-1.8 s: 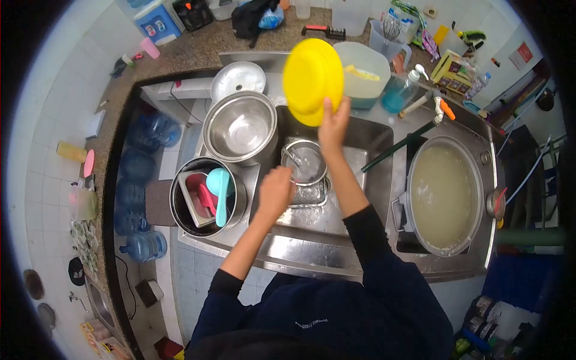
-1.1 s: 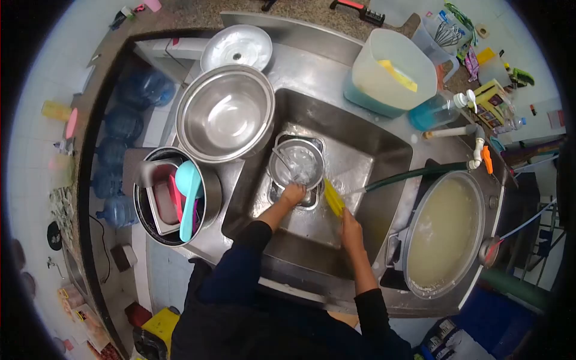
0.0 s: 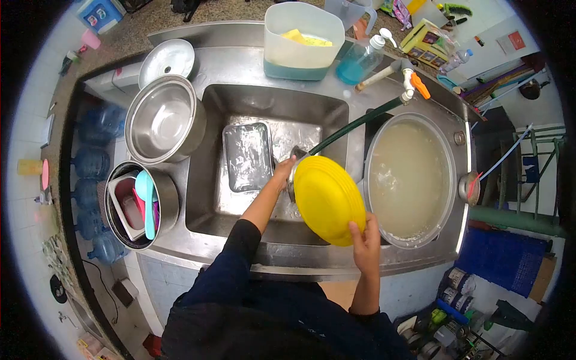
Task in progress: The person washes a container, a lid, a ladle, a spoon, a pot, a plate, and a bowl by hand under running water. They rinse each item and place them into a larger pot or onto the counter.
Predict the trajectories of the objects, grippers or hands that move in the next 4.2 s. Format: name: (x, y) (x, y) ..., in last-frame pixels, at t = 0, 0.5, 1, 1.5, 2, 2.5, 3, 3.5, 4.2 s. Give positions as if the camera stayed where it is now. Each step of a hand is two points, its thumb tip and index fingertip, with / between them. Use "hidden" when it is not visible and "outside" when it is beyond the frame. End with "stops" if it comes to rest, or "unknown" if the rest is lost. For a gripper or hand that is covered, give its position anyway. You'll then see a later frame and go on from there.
yellow plastic plate: (329, 200) (378, 187) (385, 192) (384, 192) (367, 196) (297, 214) (294, 201) stops
small steel bowl: (297, 173) (285, 169) (300, 151) (284, 167) (293, 158) (255, 160) (292, 169) (272, 177) (277, 175)
yellow sponge: (293, 36) (293, 36) (293, 36) (293, 36) (293, 36) (293, 36) (293, 36) (284, 72) (269, 138)
left hand: (295, 156)/(299, 160) (287, 166)/(285, 165) (300, 177)/(301, 175) (305, 178)/(303, 178) (285, 143)/(281, 151) (220, 154)/(233, 156) (295, 162)/(286, 162) (259, 161)/(268, 164) (252, 137)/(268, 137)
right hand: (352, 224)/(354, 216) (405, 225)/(411, 216) (414, 230)/(419, 226) (414, 232)/(419, 223) (399, 227)/(403, 218) (288, 226)/(284, 221) (291, 212)/(294, 210) (286, 41)/(282, 34) (267, 146)/(276, 135)

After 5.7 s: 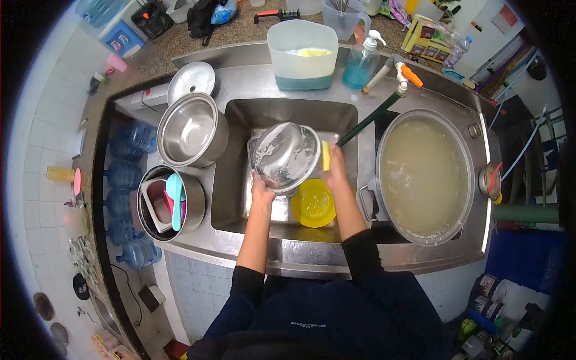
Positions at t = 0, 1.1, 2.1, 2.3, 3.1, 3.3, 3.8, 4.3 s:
small steel bowl: (286, 157) (286, 158) (293, 179) (287, 180) (314, 167) (306, 168) (310, 173) (304, 174)
yellow sponge: (325, 156) (297, 139) (293, 50) stops
left hand: (251, 168)/(265, 162) (256, 159)/(260, 161) (277, 177)/(274, 176) (274, 180)/(266, 178) (303, 176)/(304, 175) (292, 175)/(288, 168) (295, 172)/(302, 158) (297, 180)/(308, 171)
right hand: (334, 144)/(323, 144) (291, 155)/(286, 147) (293, 68)/(295, 75) (298, 160)/(298, 163) (321, 144)/(330, 140) (325, 144)/(335, 140) (320, 156)/(330, 152) (323, 162)/(333, 157)

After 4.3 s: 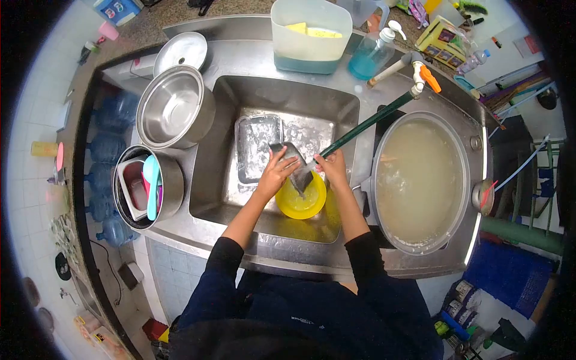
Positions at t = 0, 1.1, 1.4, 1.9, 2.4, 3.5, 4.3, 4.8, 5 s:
small steel bowl: (293, 166) (297, 173) (291, 165) (286, 167) (285, 160) (300, 171) (295, 170) (269, 153) (245, 139)
left hand: (286, 172)/(299, 163) (269, 171)/(277, 157) (268, 168)/(271, 164) (275, 180)/(264, 164) (277, 175)/(261, 153) (293, 173)/(303, 161) (277, 180)/(269, 157) (245, 180)/(260, 169) (216, 167)/(222, 157)
right hand: (316, 155)/(327, 151) (317, 158)/(329, 151) (316, 149)/(330, 140) (316, 149)/(329, 144) (317, 146)/(331, 141) (314, 154)/(326, 148) (304, 147)/(318, 143) (306, 160)/(307, 157) (285, 155)/(288, 142)

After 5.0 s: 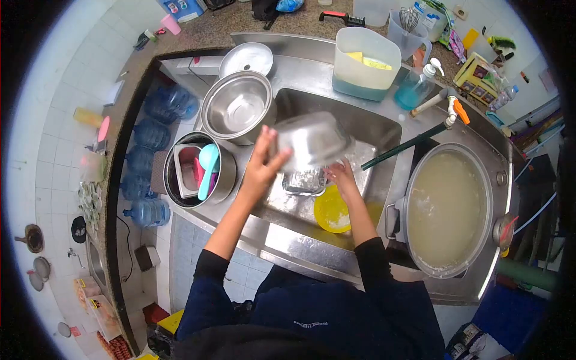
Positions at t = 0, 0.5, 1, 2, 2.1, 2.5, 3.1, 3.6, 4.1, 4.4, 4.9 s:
small steel bowl: (309, 142) (226, 107) (235, 104) stops
rectangular steel tray: (304, 175) (304, 175) (304, 175) (304, 175) (304, 175) (304, 175) (304, 175) (304, 175) (300, 163) (290, 178) (295, 164)
metal spoon: hidden hidden hidden (360, 164) (358, 164) (315, 111) (197, 154) stops
left hand: (280, 161)/(291, 151) (206, 126)/(194, 117) (212, 126)/(195, 119) (327, 198)/(326, 195) (324, 203)/(324, 201) (282, 198)/(286, 198) (272, 205)/(277, 201) (270, 200)/(273, 201) (293, 187)/(292, 198) (283, 186)/(276, 187) (273, 168)/(265, 162)
right hand: (334, 166)/(338, 156) (326, 197)/(329, 193) (308, 161)/(307, 150) (358, 164)/(356, 168) (356, 164)/(354, 169) (308, 131)/(306, 136) (182, 172)/(197, 163) (315, 196)/(316, 190) (295, 203)/(297, 201) (305, 140)/(303, 132) (350, 66)/(357, 65)

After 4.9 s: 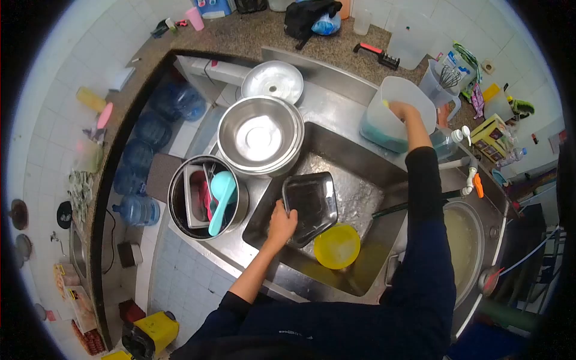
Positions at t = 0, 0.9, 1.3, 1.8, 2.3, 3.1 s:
rectangular steel tray: (311, 207) (319, 220) (323, 222) (327, 222) (331, 218) (317, 215)
yellow sponge: (388, 104) (334, 217) (301, 218) (316, 208) (316, 227) (316, 221)
left hand: (291, 211)/(282, 201) (302, 225)/(288, 212) (303, 227)/(290, 214) (304, 229)/(295, 215) (312, 231)/(303, 212) (299, 229)/(288, 215)
right hand: (383, 115)/(389, 114) (332, 222)/(334, 209) (306, 225)/(306, 216) (312, 205)/(315, 200) (315, 228)/(310, 221) (316, 233)/(315, 217)

